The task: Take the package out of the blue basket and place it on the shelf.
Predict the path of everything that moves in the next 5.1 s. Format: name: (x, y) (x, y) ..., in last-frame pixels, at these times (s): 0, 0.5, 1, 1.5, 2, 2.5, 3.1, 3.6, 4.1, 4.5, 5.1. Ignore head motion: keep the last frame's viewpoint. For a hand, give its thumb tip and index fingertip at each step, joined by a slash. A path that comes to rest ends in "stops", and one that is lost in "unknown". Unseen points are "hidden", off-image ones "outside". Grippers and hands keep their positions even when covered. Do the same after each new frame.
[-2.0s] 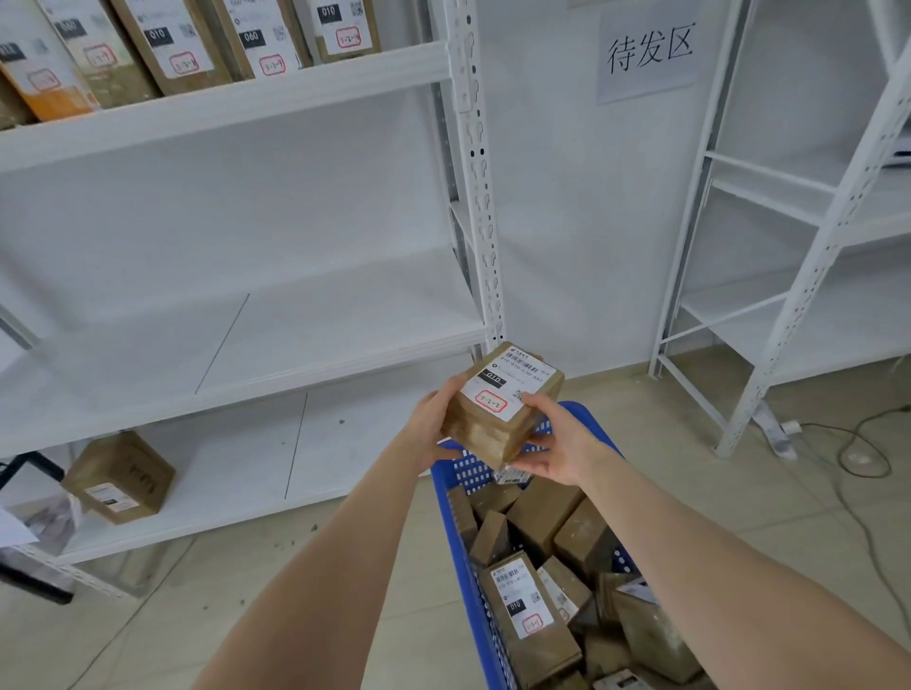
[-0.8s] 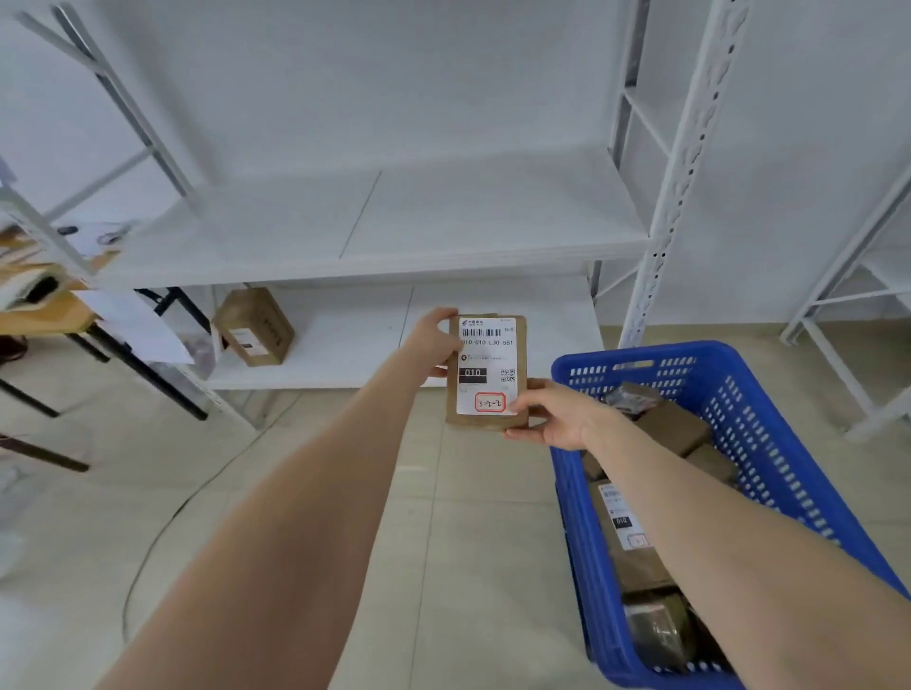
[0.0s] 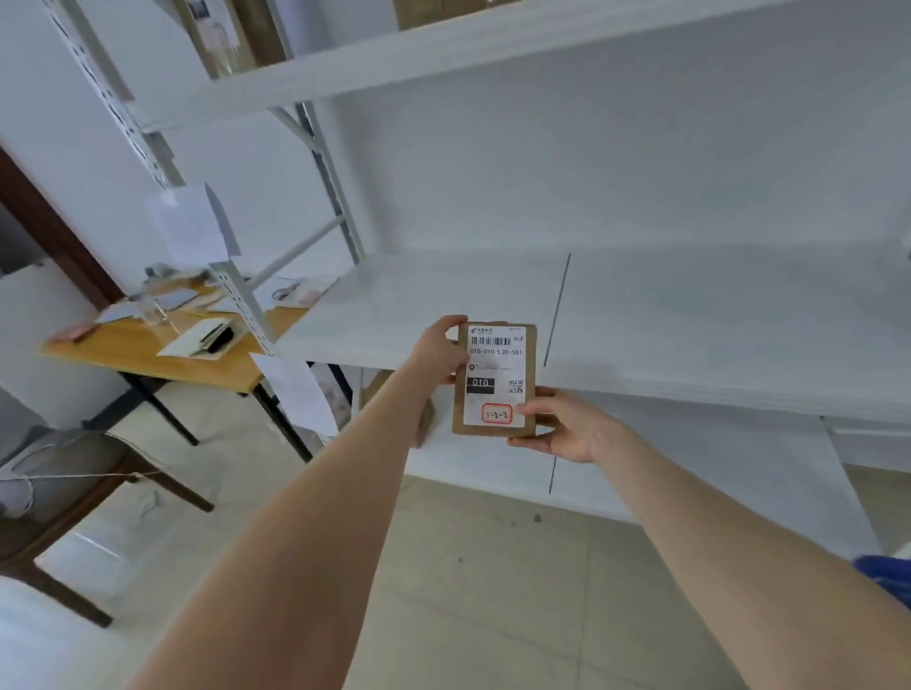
small brown cardboard package with white label: (494, 378) (411, 236) (342, 171) (280, 114) outside outside outside outside outside outside outside
left hand: (461, 361)/(468, 322) (377, 219)/(385, 190) (315, 134)/(318, 120) (244, 52)/(251, 48) outside outside outside outside outside outside (480, 46)/outside
right hand: (516, 416)/(511, 402) (421, 259)/(425, 251) (356, 199)/(357, 186) (290, 141)/(319, 142) outside (267, 20)/outside (255, 25)/outside (256, 37)/(274, 20) (260, 35)/(283, 26) (271, 16)/outside (505, 86)/(539, 60)

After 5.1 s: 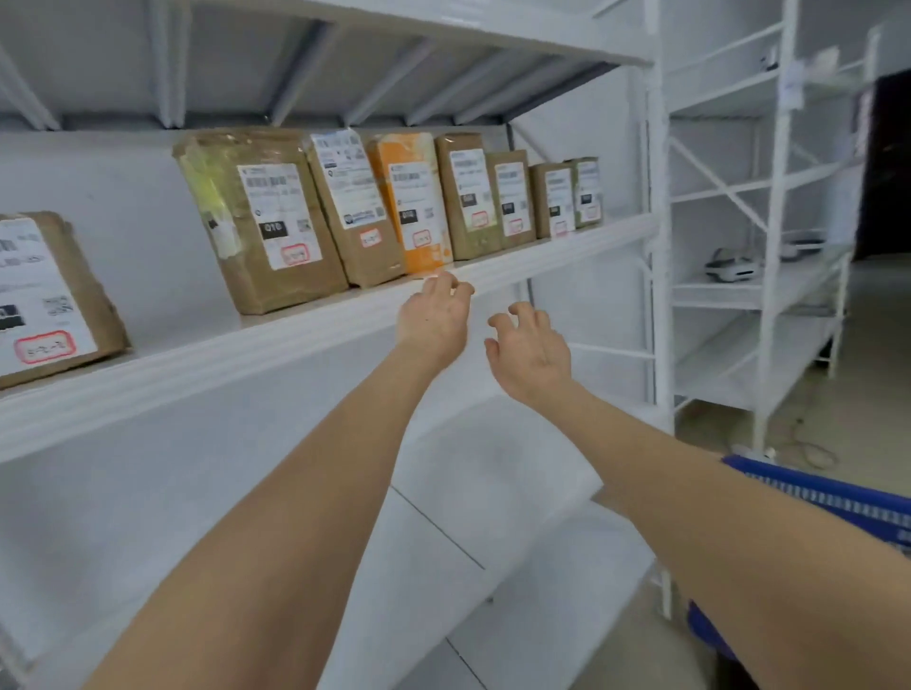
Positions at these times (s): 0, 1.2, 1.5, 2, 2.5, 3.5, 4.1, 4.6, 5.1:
long flat cardboard box with white label: hidden (910, 639) (910, 639) outside (866, 535) (841, 372) (836, 411) (749, 541) (548, 638)
left hand: (450, 313)/(464, 280) (811, 533)/(803, 528) (814, 567)/(803, 563) (860, 619)/(836, 616) (807, 516)/(789, 510) (779, 368)/(740, 356) (783, 407)/(731, 381) (689, 542)/(639, 498) (485, 630)/(431, 586)
right hand: (491, 334)/(495, 315) (873, 544)/(873, 542) (874, 575)/(866, 566) outside (879, 545)/(880, 558) (847, 390)/(831, 403) (838, 438)/(814, 441) (755, 569)/(724, 564) (565, 666)/(538, 643)

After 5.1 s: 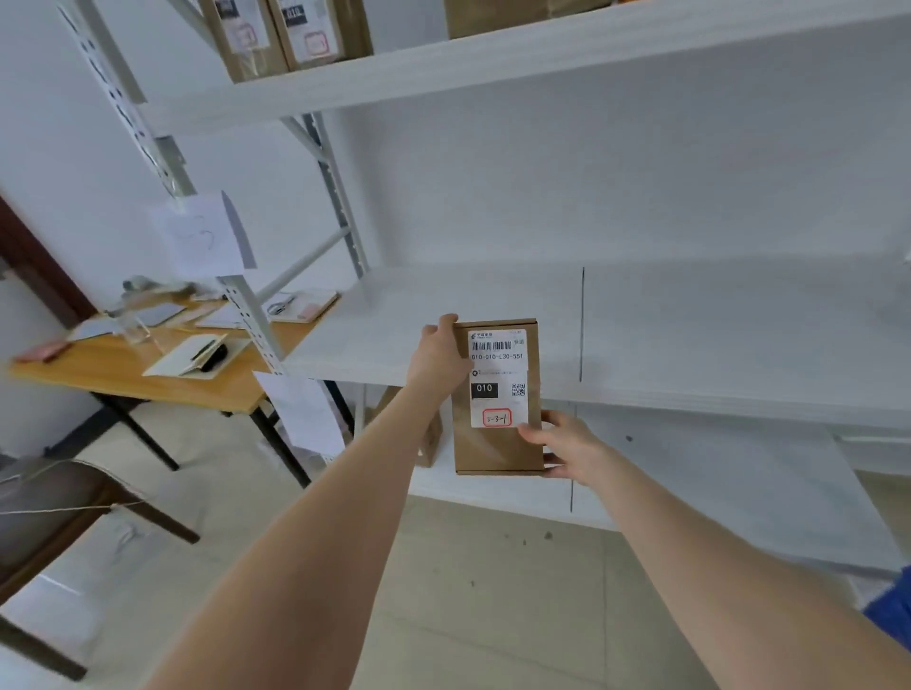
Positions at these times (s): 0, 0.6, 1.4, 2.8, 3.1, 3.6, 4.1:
long flat cardboard box with white label: (497, 397) (382, 305) (325, 303) (320, 295) (328, 288) (326, 287) (317, 281)
left hand: (463, 360)/(452, 314) (367, 275)/(357, 259) (314, 284)/(306, 275) (324, 293)/(326, 261) (330, 286)/(333, 256) (327, 281)/(333, 257) (351, 276)/(368, 253)
right hand: (512, 430)/(523, 414) (399, 336)/(416, 326) (356, 335)/(372, 319) (353, 294)/(353, 266) (360, 290)/(359, 261) (357, 285)/(366, 256) (392, 304)/(405, 270)

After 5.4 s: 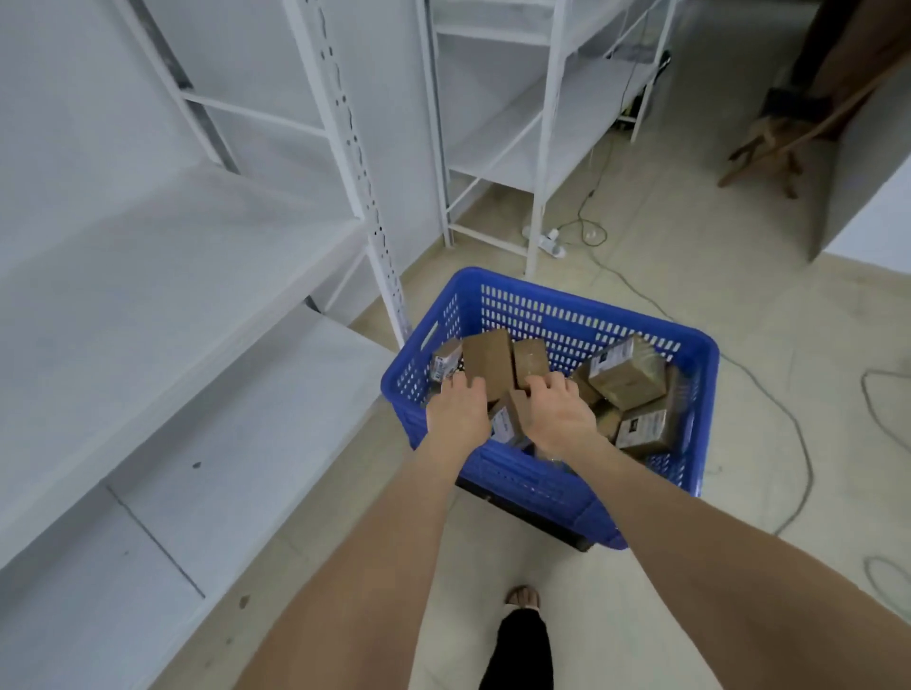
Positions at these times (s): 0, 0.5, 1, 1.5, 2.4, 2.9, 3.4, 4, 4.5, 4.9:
chunky taped cardboard box with white label: (628, 373) (628, 373) (610, 381) (592, 384) (542, 349) (514, 289) (520, 279) (524, 256) (517, 244) (522, 246)
left hand: (479, 414)/(475, 389) (568, 357)/(564, 344) (633, 354)/(612, 362) (610, 369)/(608, 382) (552, 319)/(538, 334) (537, 243)/(504, 248) (547, 192)/(495, 215) (555, 184)/(518, 186) (544, 207)/(492, 213) (552, 221)/(497, 206)
right hand: (530, 416)/(532, 379) (605, 358)/(602, 338) (628, 348)/(627, 332) (608, 364)/(612, 361) (577, 317)/(579, 327) (569, 220)/(575, 250) (598, 198)/(578, 269) (593, 191)/(586, 220) (599, 203)/(600, 213) (608, 213)/(607, 217)

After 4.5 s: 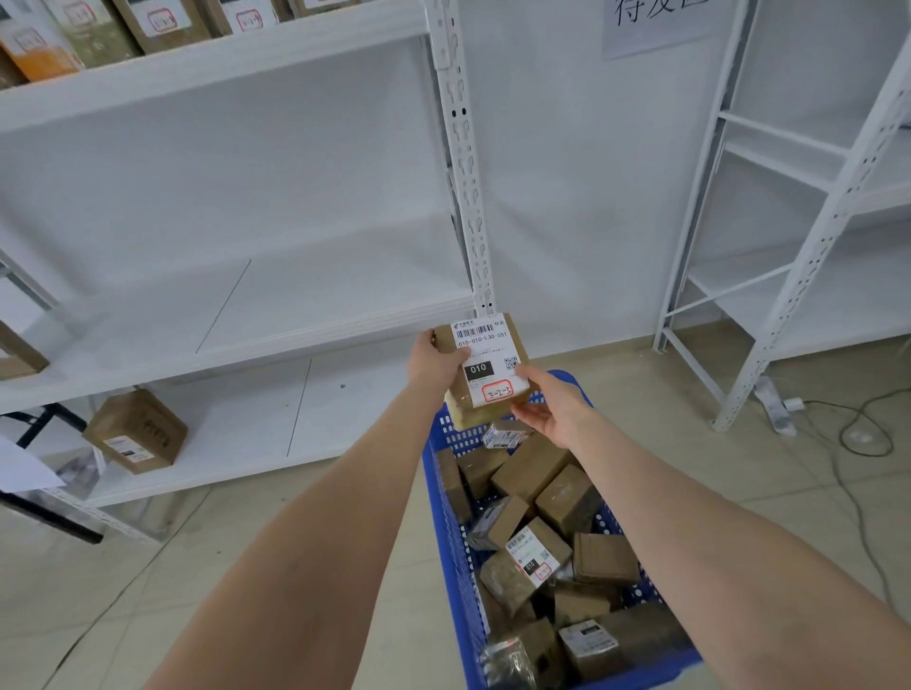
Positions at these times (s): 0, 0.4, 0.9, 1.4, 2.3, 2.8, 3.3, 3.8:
chunky taped cardboard box with white label: (484, 368) (480, 374) (365, 357) (65, 307) outside outside outside outside
left hand: (466, 351)/(438, 335) (458, 363)/(436, 332) (346, 356)/(325, 314) (56, 299)/(42, 260) outside outside outside outside
right hand: (514, 374)/(522, 383) (508, 385)/(516, 389) (399, 376)/(404, 376) (129, 324)/(155, 326) outside outside outside outside

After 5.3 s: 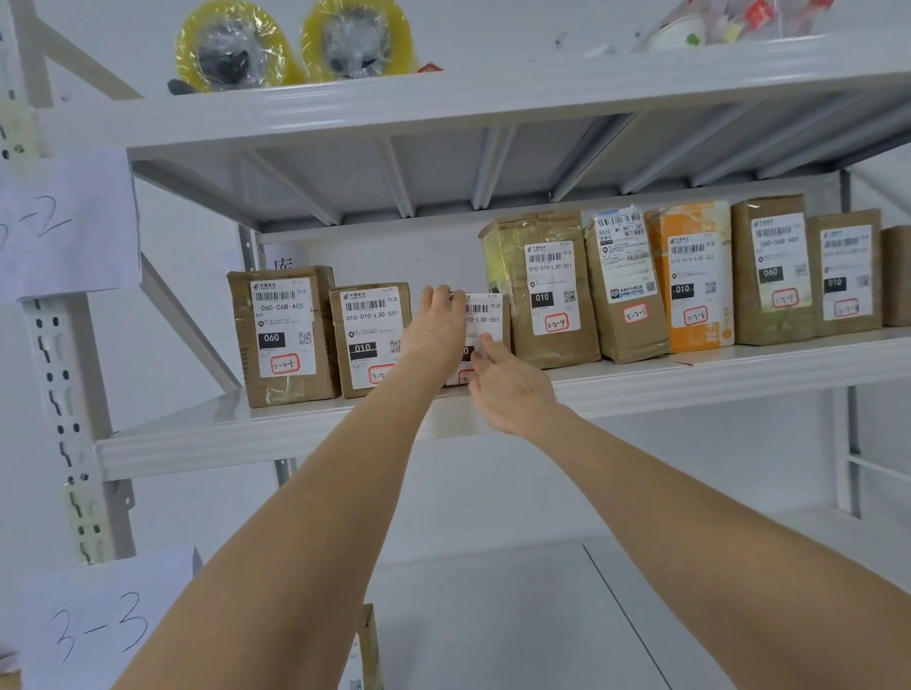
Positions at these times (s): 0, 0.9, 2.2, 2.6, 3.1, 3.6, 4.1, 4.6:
left hand: (446, 338)/(455, 289) (863, 470)/(885, 415) outside outside outside outside outside outside
right hand: (472, 369)/(477, 357) outside outside outside outside outside outside outside

